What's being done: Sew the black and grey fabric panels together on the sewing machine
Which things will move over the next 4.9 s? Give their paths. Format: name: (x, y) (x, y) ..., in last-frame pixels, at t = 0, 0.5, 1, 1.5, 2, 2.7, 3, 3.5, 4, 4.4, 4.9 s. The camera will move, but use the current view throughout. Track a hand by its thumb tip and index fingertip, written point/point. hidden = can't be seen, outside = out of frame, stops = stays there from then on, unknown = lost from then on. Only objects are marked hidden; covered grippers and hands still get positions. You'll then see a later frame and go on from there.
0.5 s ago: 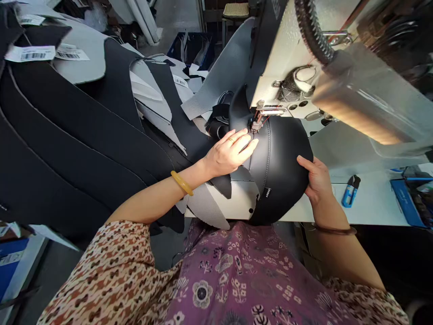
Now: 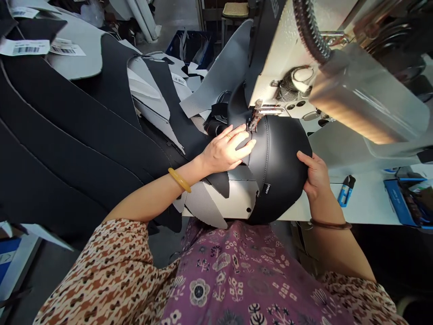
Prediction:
black and grey fabric panel with small tag: (271, 155) (269, 155) (270, 155) (271, 153) (272, 150) (271, 149) (271, 148) (272, 146) (272, 145) stops
left hand: (238, 155)/(253, 145) (242, 153)/(254, 146) (239, 146)/(254, 140) (239, 148)/(252, 146) (238, 143)/(252, 141) (238, 143)/(253, 140) (239, 142)/(253, 139) (237, 141)/(246, 141) (239, 137)/(244, 138) (235, 133)/(242, 138) (238, 132)/(244, 136)
right hand: (295, 154)/(298, 154) (295, 177)/(292, 172) (297, 171)/(297, 165) (300, 168)/(299, 163) (302, 164)/(301, 158) (293, 174)/(295, 169) (294, 172)/(296, 167) (294, 170)/(296, 165) (294, 167)/(295, 161) (294, 165)/(296, 158) (293, 163)/(296, 157)

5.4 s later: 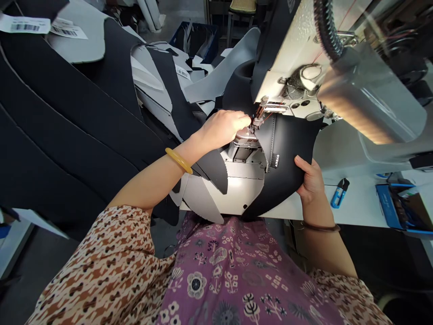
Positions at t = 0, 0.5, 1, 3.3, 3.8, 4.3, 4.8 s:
black and grey fabric panel with small tag: (272, 138) (272, 136) (272, 136) (207, 87) stops
black and grey fabric panel with small tag: (37, 152) (37, 152) (37, 152) (37, 152) (37, 152) (37, 152) (58, 166)
left hand: (242, 125)/(245, 130) (238, 122)/(240, 130) (240, 121)/(244, 128) (209, 129)/(203, 137) unknown
right hand: (292, 159)/(295, 154) (294, 153)/(295, 148) (294, 148)/(295, 142) unknown

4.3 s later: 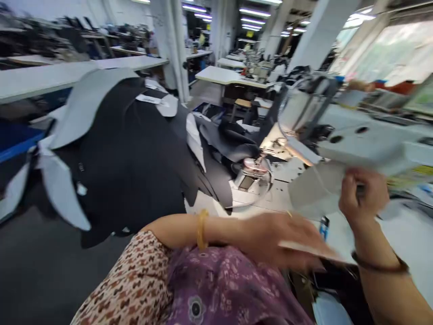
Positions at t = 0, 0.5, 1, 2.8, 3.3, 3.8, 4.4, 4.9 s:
black and grey fabric panel with small tag: (122, 167) (125, 167) (131, 132) (248, 195) (251, 183) (251, 183) (253, 179) (254, 178)
left hand: (274, 216)/(285, 215) (94, 117)/(70, 117) (97, 89)/(92, 93) (238, 165)/(225, 169) (238, 163)/(230, 173) (254, 187)/(257, 172) (255, 180)/(258, 169) (253, 177)/(258, 170)
right hand: (347, 180)/(344, 181) (257, 220)/(256, 220) (245, 211)/(243, 214) (259, 195)/(256, 192) (258, 174)/(256, 170) (258, 172)/(262, 172) (265, 165)/(271, 166) (265, 163)/(266, 164)

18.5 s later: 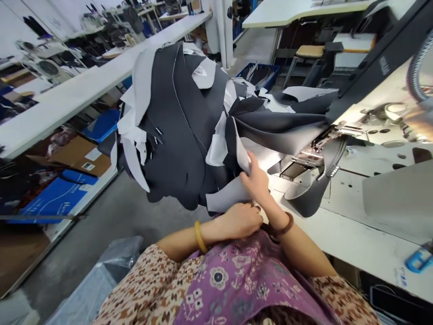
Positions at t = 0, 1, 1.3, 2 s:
black and grey fabric panel with small tag: (264, 144) (289, 167) (288, 166) (271, 161)
left hand: (260, 223)/(258, 223) (273, 154)/(265, 145) (272, 152)/(268, 139) (275, 131)/(270, 122)
right hand: (243, 173)/(247, 153) (304, 198)/(308, 194) (304, 197)/(307, 194) (288, 203)/(291, 190)

